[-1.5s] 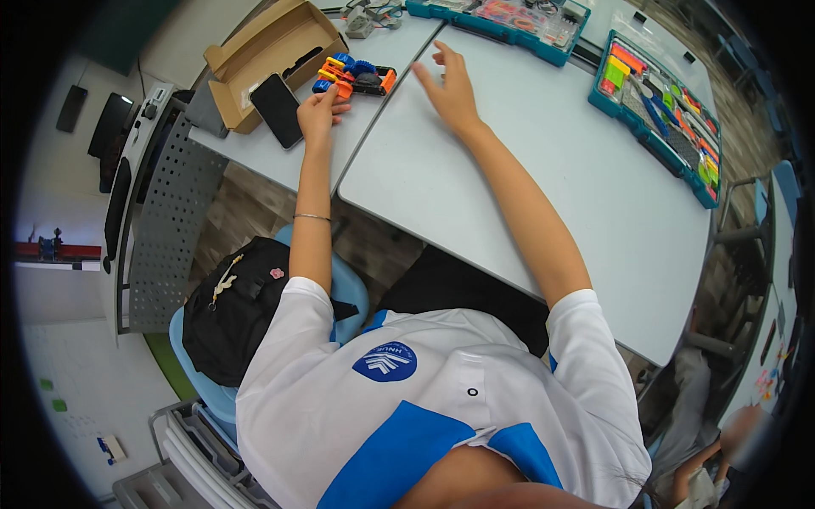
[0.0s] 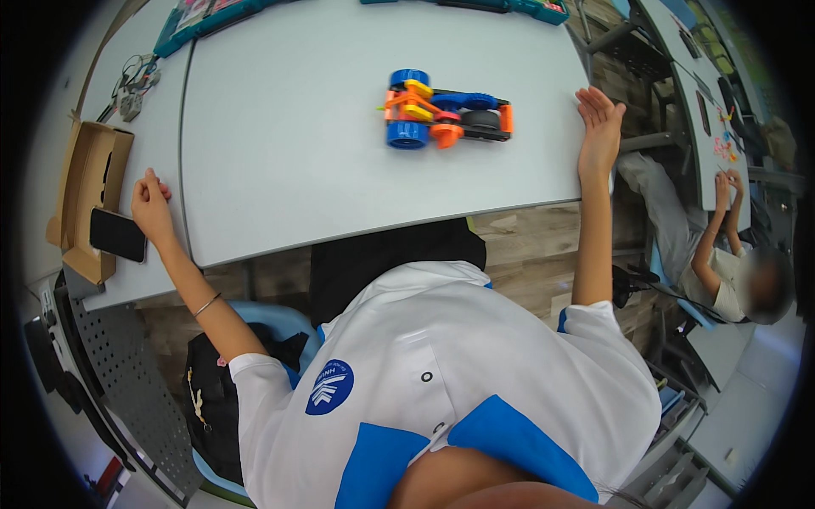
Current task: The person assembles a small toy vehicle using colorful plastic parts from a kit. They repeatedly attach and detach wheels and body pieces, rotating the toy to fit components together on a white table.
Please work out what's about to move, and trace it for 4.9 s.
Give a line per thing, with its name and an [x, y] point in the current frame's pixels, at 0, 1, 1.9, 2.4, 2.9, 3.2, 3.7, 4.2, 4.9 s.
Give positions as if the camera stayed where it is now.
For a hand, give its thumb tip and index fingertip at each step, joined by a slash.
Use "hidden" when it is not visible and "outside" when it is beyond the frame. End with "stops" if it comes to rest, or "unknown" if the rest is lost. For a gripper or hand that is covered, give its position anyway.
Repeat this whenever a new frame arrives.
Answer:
colorful toy vehicle: [448, 112] [449, 110] [297, 114] [238, 156] stops
orange winding knob: [446, 134] [444, 128] [278, 127] [221, 175] [230, 176] stops
blue plastic wheel: [409, 79] [414, 71] [290, 71] [228, 117] [235, 118] stops
blue plastic wheel: [407, 134] [405, 124] [255, 110] [201, 160] stops
left hand: [149, 169]/[159, 182] [259, 137]/[253, 128] [257, 125]/[261, 129] [194, 170]/[206, 180] [208, 173]/[206, 179] [219, 184]/[209, 175] [219, 188]/[212, 181] [216, 180]/[226, 185] [207, 185]/[204, 182]
right hand: [624, 107]/[588, 88] [496, 122]/[507, 97] [321, 162]/[324, 100] [275, 205]/[256, 143] [257, 205]/[243, 155] [257, 200]/[246, 157] [261, 198]/[235, 157] stops

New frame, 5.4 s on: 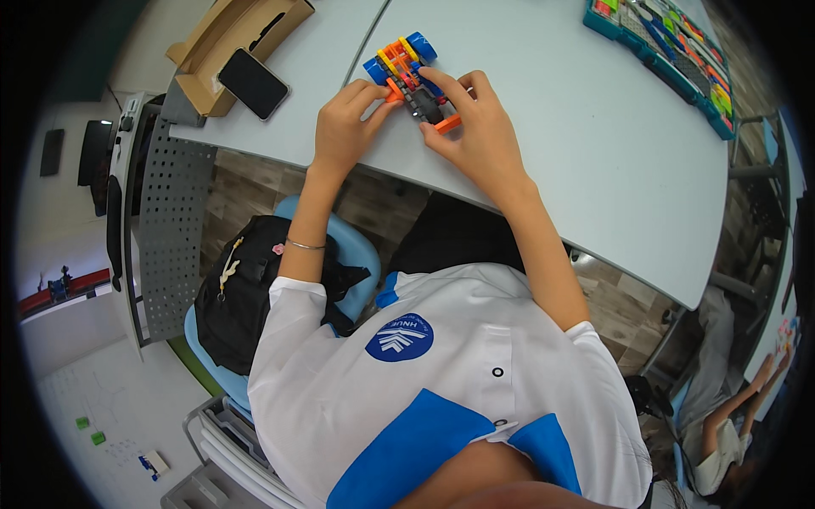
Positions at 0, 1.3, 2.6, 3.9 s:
colorful toy vehicle: [414, 85] [408, 82] [383, 85] [431, 76]
orange winding knob: [392, 93] [387, 89] [360, 89] [412, 90]
blue plastic wheel: [422, 47] [414, 46] [392, 47] [408, 43]
blue plastic wheel: [376, 70] [370, 69] [345, 67] [383, 85]
left hand: [388, 103]/[385, 89] [378, 90]/[377, 86] [355, 91]/[359, 85] [293, 75]/[293, 67]
right hand: [429, 128]/[429, 77] [424, 125]/[443, 62] [400, 131]/[420, 77] [649, 132]/[653, 119]

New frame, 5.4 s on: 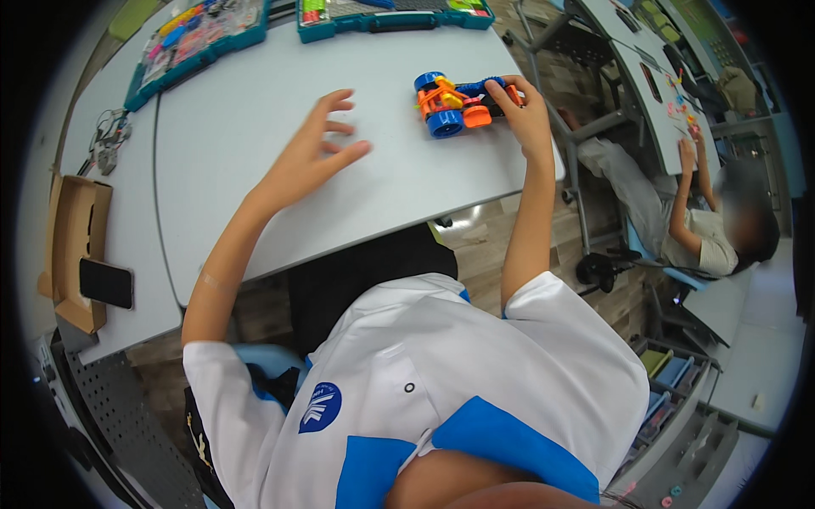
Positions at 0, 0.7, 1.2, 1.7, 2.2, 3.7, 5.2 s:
colorful toy vehicle: [466, 101] [339, 78] [346, 88] [313, 77] [330, 76] [361, 106] [350, 201]
orange winding knob: [476, 117] [348, 83] [353, 86] [410, 49] stops
blue plastic wheel: [429, 81] [293, 78] [300, 80] [267, 76] [279, 72] [322, 69] [349, 114]
blue plastic wheel: [444, 123] [328, 110] [334, 117] [301, 107] [321, 112] [325, 135] [302, 180]
left hand: [362, 146]/[350, 93] [331, 100]/[286, 70] [330, 102]/[293, 74] [302, 92]/[269, 70] [315, 101]/[273, 66] [300, 76]/[318, 71] [323, 98]/[340, 114]
right hand: [488, 84]/[492, 86] [362, 76]/[371, 74] [348, 95]/[346, 107] [411, 55]/[426, 59] [411, 43]/[422, 36] [364, 93]/[364, 72] [354, 120]/[356, 106]

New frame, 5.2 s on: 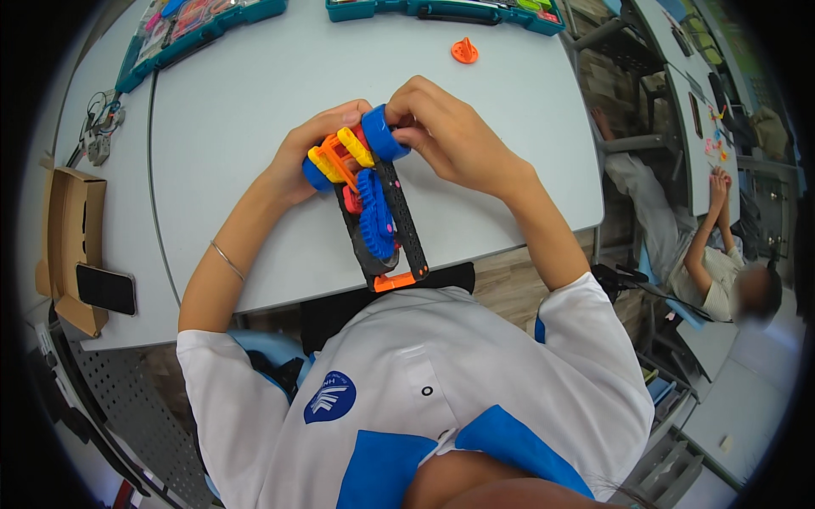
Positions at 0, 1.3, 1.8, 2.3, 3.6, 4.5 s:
colorful toy vehicle: [369, 204] [361, 189] [366, 183] [389, 55] [385, 47] [359, 47]
blue plastic wheel: [385, 132] [438, 41] [309, 65] stops
blue plastic wheel: [316, 173] [307, 164] [309, 160] [351, 106] [373, 93] [372, 88]
left hand: [353, 108]/[372, 127] [341, 108]/[351, 122] [336, 96]/[361, 107] [312, 71]/[346, 60] [319, 74]/[353, 60] [315, 77]/[344, 58]
right hand: [391, 142]/[395, 125] [419, 57]/[439, 6] [311, 78]/[311, 37] [498, 59]/[491, 55] [387, 106]/[384, 96] [385, 100]/[384, 90]

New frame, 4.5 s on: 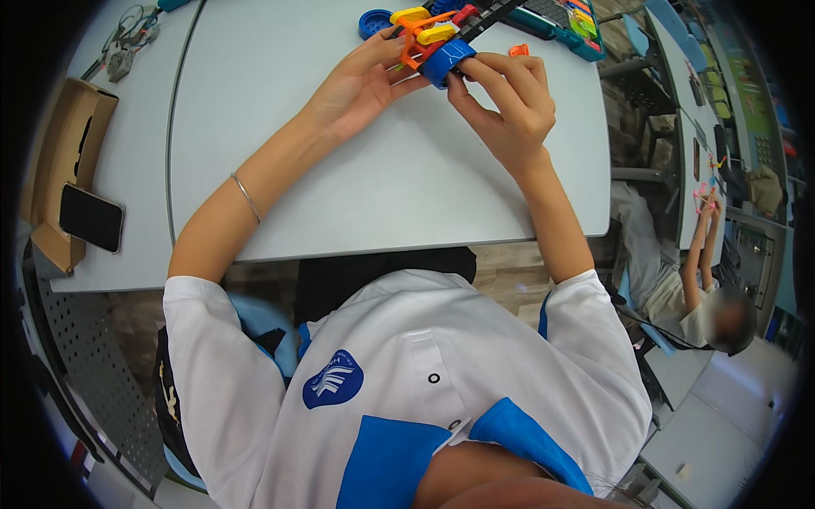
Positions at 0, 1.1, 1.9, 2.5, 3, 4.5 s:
colorful toy vehicle: [446, 22] [430, 8] [315, 6] outside outside [407, 94]
blue plastic wheel: [447, 61] [406, 47] [399, 31] [367, 15] hidden [359, 11]
left hand: [396, 35]/[419, 28] [372, 7]/[391, 4] outside outside [362, 10]/outside [394, 27]/[403, 43]
right hand: [455, 75]/[465, 65] [472, 53]/[483, 34] [379, 59]/[396, 10] [354, 39]/outside [439, 24]/[424, 6] [418, 77]/[426, 62]

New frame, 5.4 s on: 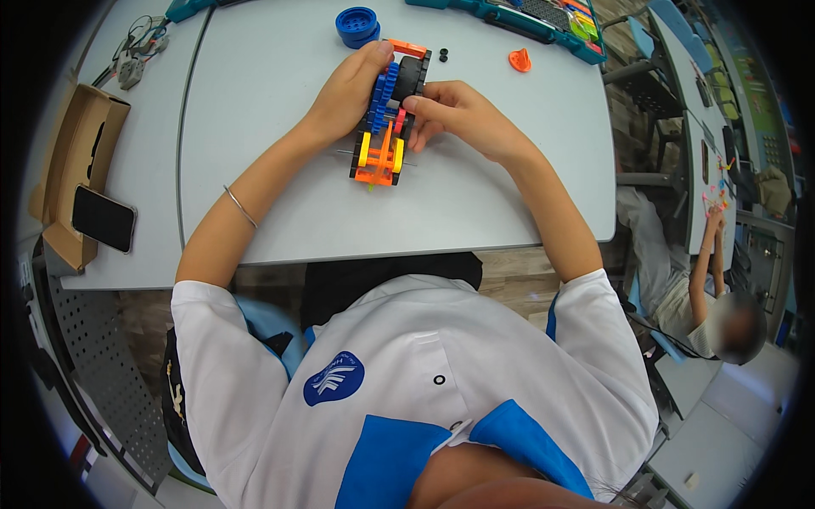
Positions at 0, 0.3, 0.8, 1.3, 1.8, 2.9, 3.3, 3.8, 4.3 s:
colorful toy vehicle: [388, 112] [386, 112] [390, 125] [377, 134] [388, 121] [430, 88] [434, 94] [451, 107] [447, 128]
left hand: [386, 44]/[395, 62] [382, 36]/[401, 62] [406, 58]/[403, 83] [402, 64]/[414, 86] [403, 53]/[415, 72] [391, 37]/[409, 32] [376, 46]/[391, 36] [393, 64]/[394, 61] [400, 84]/[388, 101]
right hand: [402, 104]/[399, 117] [406, 97]/[401, 113] [428, 70]/[420, 86] [425, 83]/[412, 100] [438, 64]/[425, 85] [442, 58]/[433, 80] [451, 55]/[431, 69] [452, 69]/[423, 96] [446, 91]/[430, 96]

